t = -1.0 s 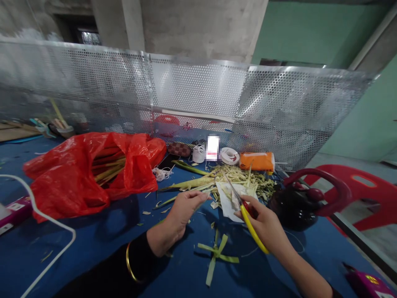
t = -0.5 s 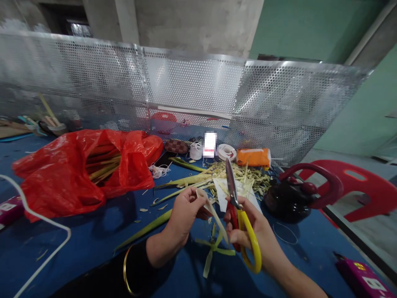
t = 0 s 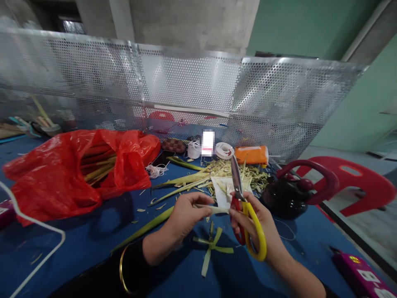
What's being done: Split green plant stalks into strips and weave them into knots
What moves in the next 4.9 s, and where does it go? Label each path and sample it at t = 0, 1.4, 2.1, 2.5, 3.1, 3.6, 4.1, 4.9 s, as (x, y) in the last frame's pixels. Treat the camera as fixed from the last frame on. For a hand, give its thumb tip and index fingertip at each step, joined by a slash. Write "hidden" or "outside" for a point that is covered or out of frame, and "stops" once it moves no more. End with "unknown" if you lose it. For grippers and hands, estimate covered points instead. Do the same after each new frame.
scissors with red and yellow handles: (243, 207) (246, 204) (241, 204) (239, 196) stops
pale green stalk strip: (213, 209) (200, 189) (202, 178) (204, 181) (209, 187) (208, 175) (211, 172) (214, 176)
left hand: (213, 211)/(213, 203) (202, 190)/(203, 194) (204, 179)/(202, 181) (207, 184)/(205, 186) (212, 181)/(211, 195) (211, 184)/(207, 176) (208, 188)/(213, 188) (212, 189)/(209, 178)
right hand: (227, 207)/(232, 196) (236, 201)/(238, 194) (249, 210)/(247, 210) (207, 206)/(196, 203) (215, 201)/(206, 199) (221, 188)/(212, 189) (216, 187)/(215, 190) (218, 186)/(223, 189)

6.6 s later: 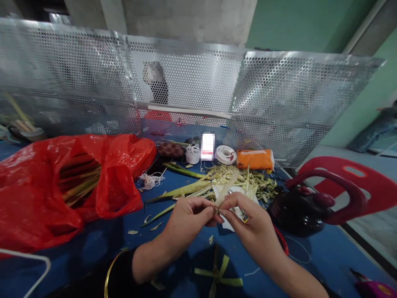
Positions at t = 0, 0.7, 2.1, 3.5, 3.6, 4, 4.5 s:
pale green stalk strip: (223, 195) (227, 199) (218, 198) (217, 194) (218, 194) (216, 198) (215, 197)
left hand: (220, 209)/(222, 215) (220, 207)/(223, 215) (217, 205)/(216, 207) (216, 204)/(214, 206) (216, 204)/(214, 207) (222, 209)/(211, 210) (214, 202)/(212, 203)
right hand: (225, 209)/(225, 217) (222, 205)/(228, 199) (223, 205)/(222, 211) (221, 206)/(219, 210) (222, 205)/(221, 210) (221, 209)/(218, 212) (224, 206)/(222, 209)

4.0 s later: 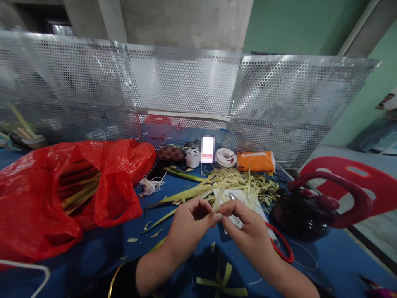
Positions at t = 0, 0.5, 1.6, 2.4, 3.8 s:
left hand: (223, 214)/(212, 215) (215, 207)/(213, 209) (218, 213)/(212, 212) (210, 209)/(217, 218) (219, 219)/(224, 224)

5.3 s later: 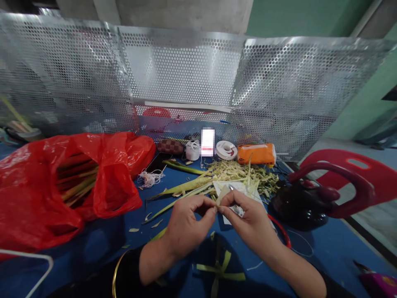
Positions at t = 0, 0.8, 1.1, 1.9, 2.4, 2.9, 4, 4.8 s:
left hand: (213, 209)/(218, 214) (223, 203)/(212, 213) (219, 199)/(216, 211) (215, 206)/(219, 213) (217, 206)/(219, 213) (222, 207)/(219, 211) (214, 206)/(218, 208) (216, 203)/(216, 204)
right hand: (222, 205)/(225, 212) (219, 207)/(217, 215) (220, 206)/(218, 212) (221, 205)/(223, 210) (220, 204)/(224, 207) (221, 206)/(223, 211) stops

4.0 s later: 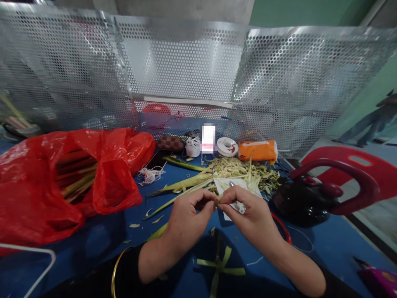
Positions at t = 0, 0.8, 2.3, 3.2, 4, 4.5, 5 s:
left hand: (214, 202)/(218, 205) (216, 200)/(217, 201) (219, 203)/(219, 205) (218, 197)/(214, 205) (221, 203)/(219, 202) (219, 202)/(215, 194) (220, 197)/(218, 202)
right hand: (222, 202)/(225, 208) (222, 201)/(222, 208) (224, 199)/(226, 205) (222, 202)/(218, 206) (222, 199)/(223, 190) (222, 200)/(218, 206) (224, 197)/(222, 197)

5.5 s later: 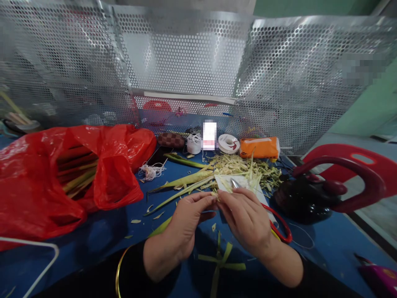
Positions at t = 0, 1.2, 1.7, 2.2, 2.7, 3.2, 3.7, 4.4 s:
left hand: (219, 197)/(219, 196) (218, 199)/(212, 176) (211, 192)/(209, 184) (221, 203)/(219, 202) (221, 201)/(219, 200) (219, 200)/(219, 196) (217, 198)/(217, 200) (214, 193)/(211, 195)
right hand: (223, 206)/(213, 194) (218, 196)/(218, 197) (223, 189)/(226, 193) (218, 197)/(220, 200) (220, 195)/(216, 193) (220, 195)/(222, 203) (219, 196)/(222, 203) (271, 223)/(262, 212)

